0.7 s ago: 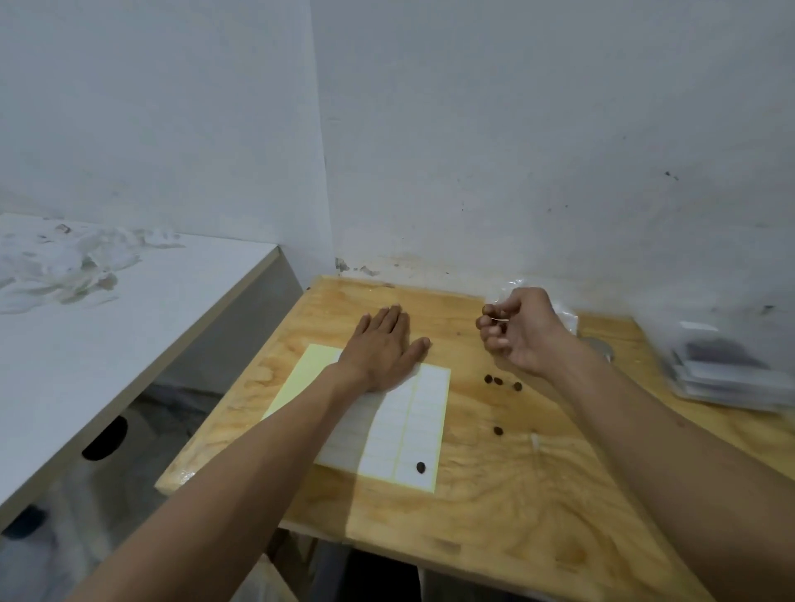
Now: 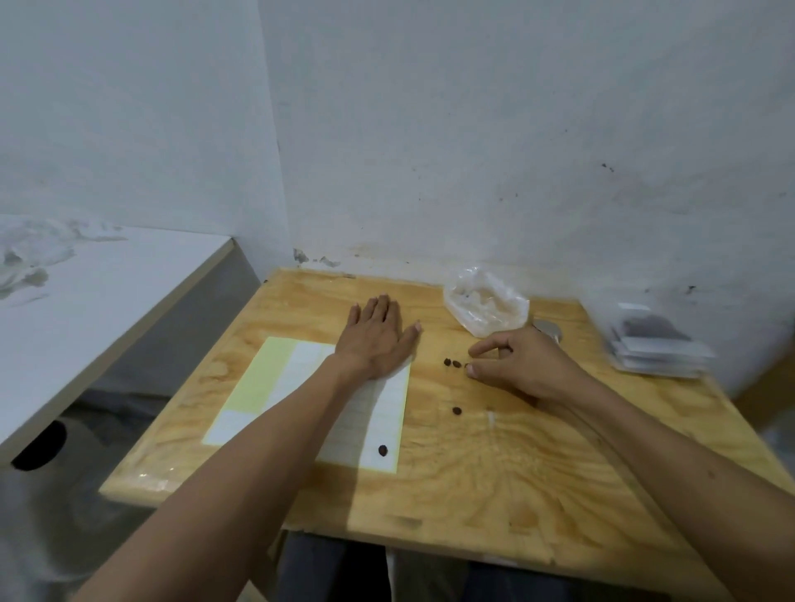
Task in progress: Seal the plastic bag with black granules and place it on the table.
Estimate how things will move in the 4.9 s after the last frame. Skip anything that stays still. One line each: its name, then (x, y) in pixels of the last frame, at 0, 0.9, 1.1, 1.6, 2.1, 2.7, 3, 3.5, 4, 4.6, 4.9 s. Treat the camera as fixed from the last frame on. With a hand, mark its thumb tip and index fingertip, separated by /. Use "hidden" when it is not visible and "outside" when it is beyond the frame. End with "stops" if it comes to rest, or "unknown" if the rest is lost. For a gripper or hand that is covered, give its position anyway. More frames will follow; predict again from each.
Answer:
crumpled clear plastic bag: (486, 303) (486, 303) (486, 303) (486, 303) (486, 303) (486, 303) (486, 303) (486, 303) (494, 305) (494, 239) (451, 249)
left hand: (415, 323)/(390, 299) (415, 324)/(391, 300) (415, 324)/(390, 300) (414, 324)/(390, 300) (422, 327)/(399, 313) (413, 345)/(389, 311) (413, 346)/(389, 312) (414, 345)/(390, 313) (497, 342)/(486, 294) (497, 278)/(478, 252) (455, 283)/(438, 256)
right hand: (465, 368)/(470, 360) (453, 358)/(455, 361) (483, 335)/(482, 342) (439, 354)/(444, 355) (454, 375)/(465, 386) (465, 373)/(462, 386) (376, 429)/(383, 429) (392, 387)/(416, 407) (540, 350)/(538, 356) (597, 347)/(600, 358) (508, 302)/(523, 313)

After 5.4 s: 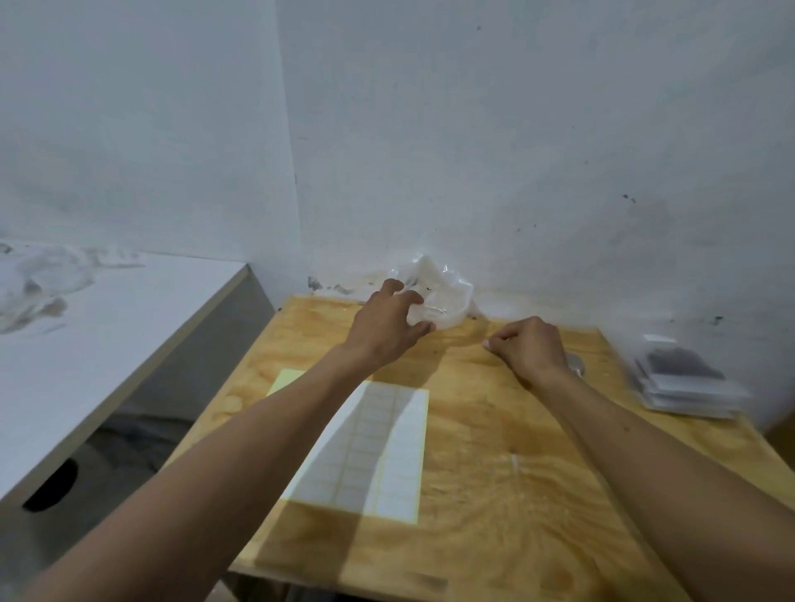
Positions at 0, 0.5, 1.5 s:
crumpled clear plastic bag: (432, 293) (489, 302) outside
left hand: (432, 324)/(419, 301) (486, 336)/(473, 308) outside
right hand: (485, 343)/(491, 346) (558, 338)/(557, 339) outside

